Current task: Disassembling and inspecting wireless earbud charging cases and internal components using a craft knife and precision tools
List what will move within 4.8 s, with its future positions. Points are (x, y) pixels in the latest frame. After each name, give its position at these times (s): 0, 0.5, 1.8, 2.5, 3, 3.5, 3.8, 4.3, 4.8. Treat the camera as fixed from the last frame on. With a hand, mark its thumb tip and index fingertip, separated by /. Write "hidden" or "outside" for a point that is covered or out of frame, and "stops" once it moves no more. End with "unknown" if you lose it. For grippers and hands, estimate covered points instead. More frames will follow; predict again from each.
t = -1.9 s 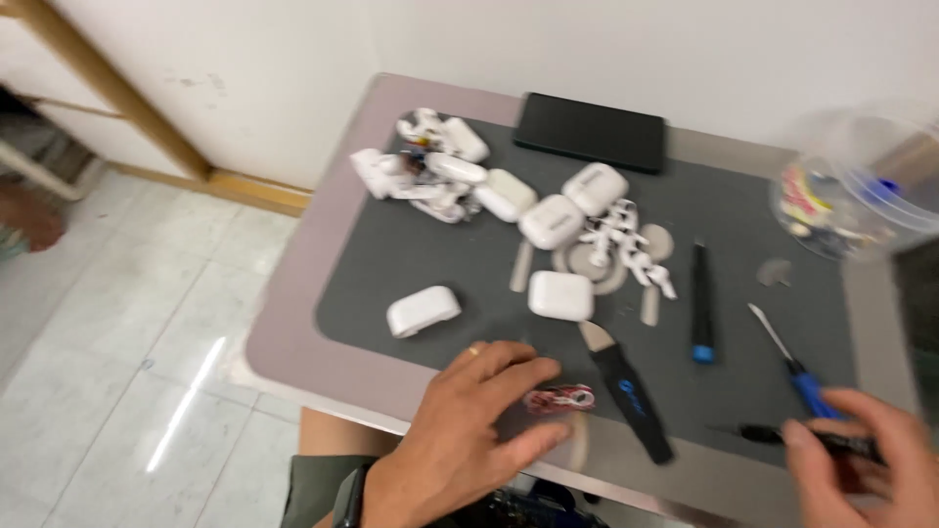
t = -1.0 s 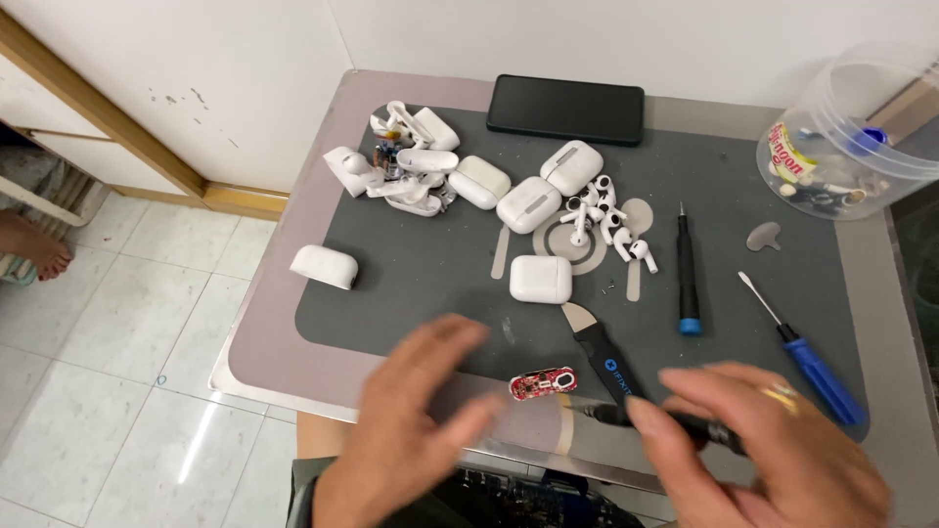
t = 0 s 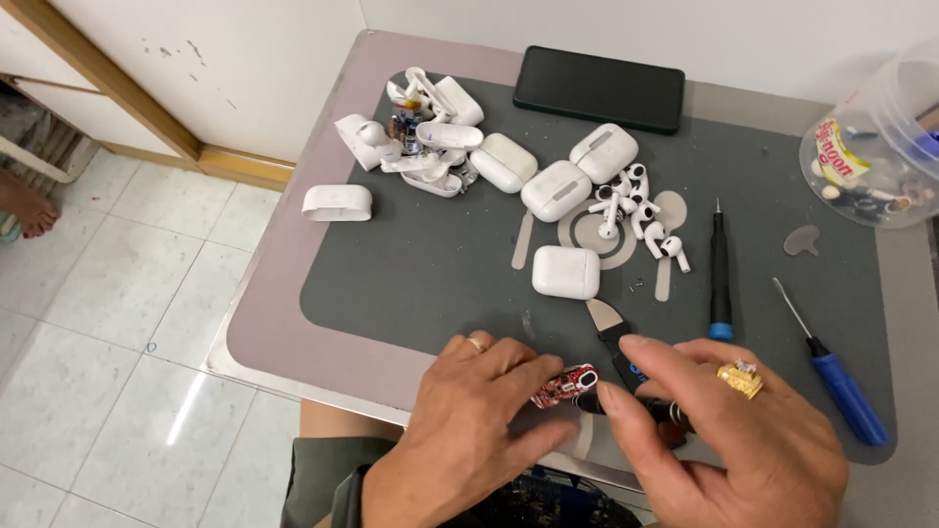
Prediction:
black precision screwdriver with silver rings: (646, 409) (634, 420) hidden hidden hidden hidden hidden hidden (588, 394)
left hand: (575, 420)/(560, 361) (569, 404)/(560, 369) (539, 402)/(540, 389) (543, 402)/(534, 399) (537, 397)/(532, 397) (542, 409)/(545, 387) (534, 402)/(520, 406) (542, 389)/(518, 395) (567, 397)/(530, 395)
right hand: (604, 366)/(628, 346) (602, 374)/(625, 357) (530, 416)/(545, 452) (536, 451)/(516, 458) (527, 441)/(513, 460) (513, 453)/(482, 444) (522, 444)/(509, 416) (535, 404)/(516, 383) (573, 401)/(539, 337)

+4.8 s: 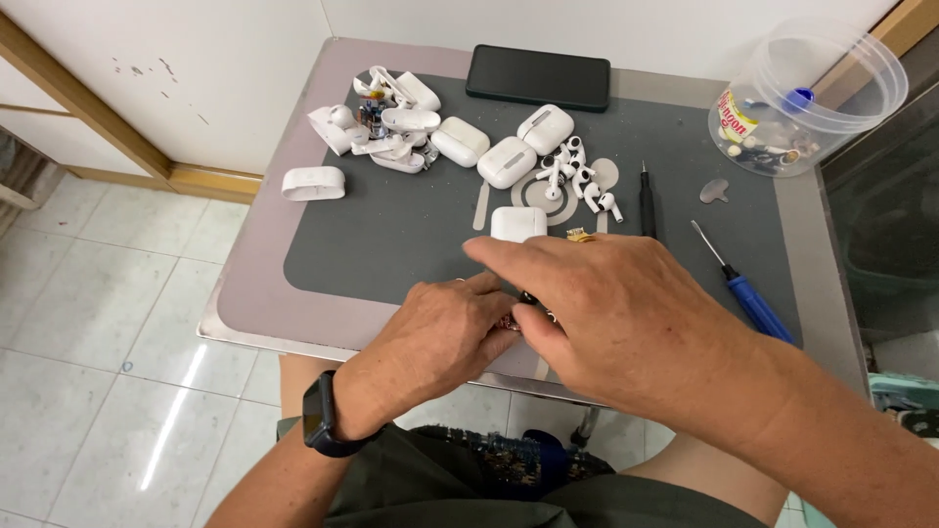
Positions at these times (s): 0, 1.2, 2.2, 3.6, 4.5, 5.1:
black precision screwdriver with silver rings: (528, 298) hidden hidden (521, 306) (520, 313) (552, 307)
small red circuit board: (511, 320) hidden hidden (515, 320) (519, 320) (533, 317)
left hand: (522, 324)/(491, 328) (510, 323)/(503, 327) (523, 327)/(495, 334) (524, 313)/(503, 320) (513, 321)/(511, 310) (523, 331)/(524, 296)
right hand: (517, 307)/(486, 256) (493, 300)/(495, 293) (519, 305)/(481, 260) (524, 306)/(503, 284) (530, 321)/(493, 262) (554, 309)/(524, 251)

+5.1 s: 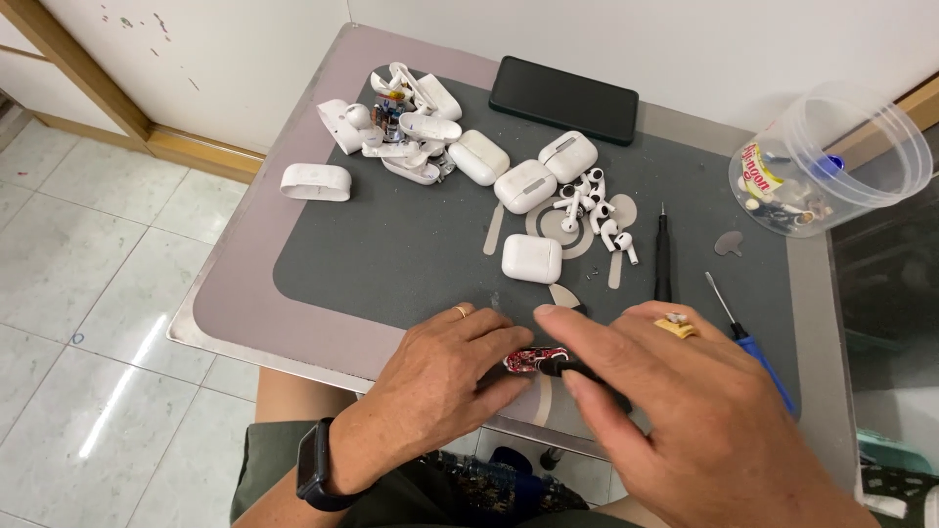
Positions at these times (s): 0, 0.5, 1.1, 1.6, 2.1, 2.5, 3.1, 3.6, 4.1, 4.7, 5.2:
black precision screwdriver with silver rings: (575, 373) (756, 350) (814, 398) (779, 417) (716, 405) (665, 383) (667, 378) (663, 378) hidden hidden hidden
small red circuit board: (536, 358) (546, 356) (557, 349) (547, 345) (541, 347) stops
left hand: (527, 377)/(533, 340) (529, 366)/(525, 358) (563, 328)/(539, 332) (613, 239)/(571, 257) (553, 360)/(536, 334) (558, 381)/(543, 324) (557, 372)/(546, 330) stops
right hand: (575, 372)/(552, 308) (764, 339)/(818, 284) (842, 394)/(873, 376) (820, 421)/(847, 387) (695, 406)/(734, 320) (650, 365)/(688, 316) (641, 359)/(678, 316) (634, 351)/(666, 317) (607, 340)/(584, 295) (603, 335)/(580, 299) (611, 328)/(586, 302)

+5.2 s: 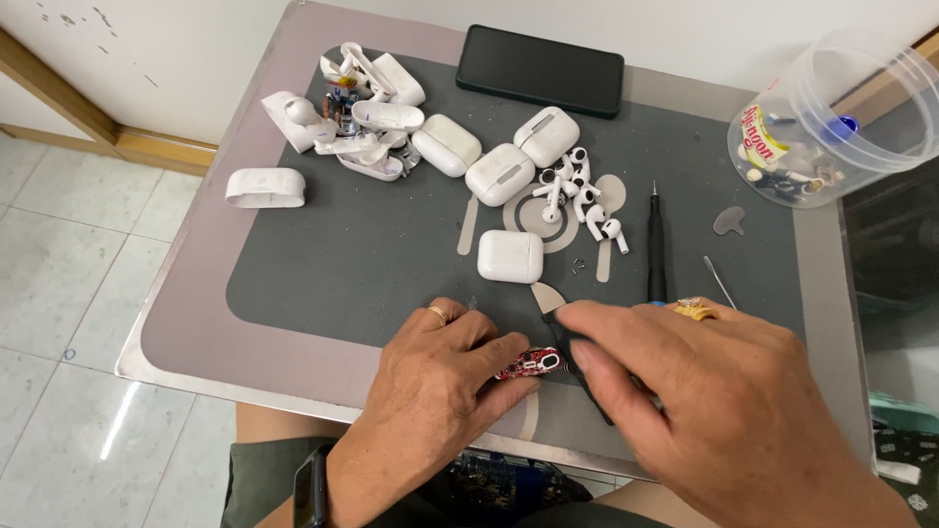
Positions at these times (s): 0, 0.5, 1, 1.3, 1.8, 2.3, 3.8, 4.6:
black precision screwdriver with silver rings: hidden hidden (612, 383) hidden hidden hidden (605, 374) (595, 370)
small red circuit board: (530, 362) (530, 362) (532, 362) (541, 363) (501, 375) (523, 367) stops
right hand: (595, 344)/(565, 317) (584, 341)/(559, 328) (573, 379)/(563, 303) (564, 377)/(561, 294) (572, 388)/(590, 394) (584, 382)/(555, 355) (562, 369)/(538, 299) (554, 369)/(556, 282)

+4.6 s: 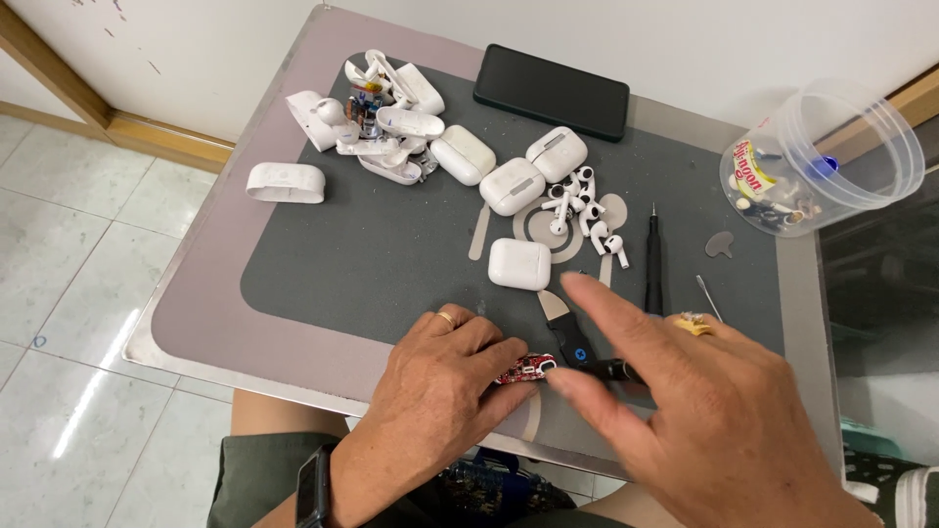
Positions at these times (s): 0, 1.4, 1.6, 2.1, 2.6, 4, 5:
black precision screwdriver with silver rings: (607, 370) (758, 397) (769, 407) (750, 400) (704, 396) (720, 394) (639, 462)
small red circuit board: (525, 368) hidden hidden hidden (521, 352) (500, 334) (490, 316)
left hand: (536, 383)/(526, 351) (561, 356)/(558, 365) (554, 362)/(561, 370) (543, 352)/(557, 356) (525, 361)/(523, 332) (559, 266)/(558, 266) (480, 342)/(484, 303)
right hand: (567, 368)/(575, 287) (774, 390)/(837, 333) (792, 397)/(846, 350) (779, 398)/(828, 355) (730, 393)/(763, 353) (756, 393)/(786, 356) (627, 378)/(606, 460)

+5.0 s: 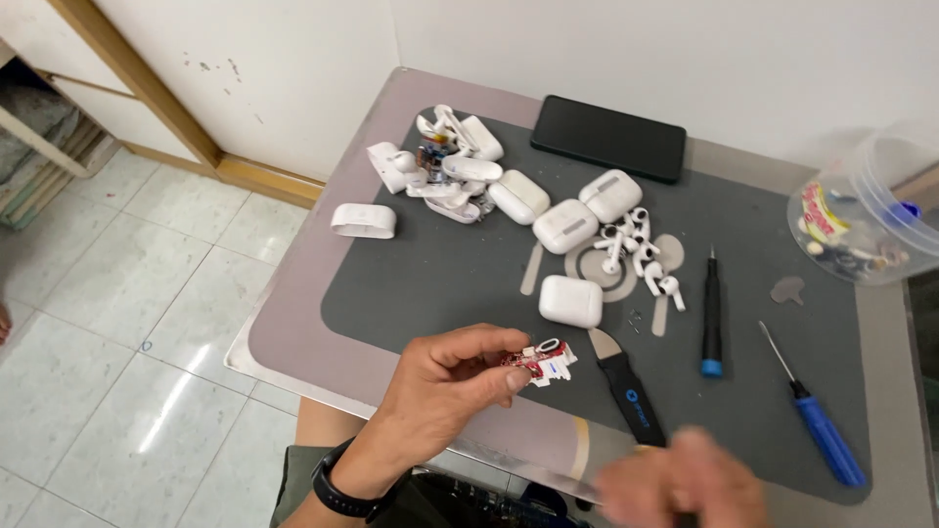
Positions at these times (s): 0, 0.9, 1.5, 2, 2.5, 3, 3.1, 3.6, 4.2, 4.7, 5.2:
black precision screwdriver with silver rings: (685, 519) (604, 436) (599, 435) (613, 434) (619, 432) (618, 405) (625, 401) hidden hidden outside outside
small red circuit board: (537, 353) (548, 381) (549, 375) (541, 377) (540, 371) (528, 347) (513, 326) (448, 235) (444, 243) (444, 243) (442, 228)
white plastic inner case frame: (550, 371) (565, 396) (561, 395) (569, 399) (577, 401) (573, 374) (573, 368) (590, 385) (549, 385) (418, 203) (418, 203)
left hand: (525, 378)/(531, 341) (524, 398)/(544, 378) (525, 395)/(538, 375) (509, 374)/(528, 362) (517, 386)/(532, 348) (502, 348)/(506, 319) (489, 340)/(497, 308) (458, 328)/(457, 275) (519, 411)/(530, 376) (468, 301)/(467, 286) (485, 295)/(486, 278)
right hand: (674, 430)/(649, 513) (566, 410)/(569, 370) (563, 405)/(563, 369) (571, 402)/(573, 367) (581, 404)/(580, 363) (579, 366)/(571, 349) (589, 365)/(576, 353) (627, 375)/(593, 357) (727, 414)/(723, 361) unknown

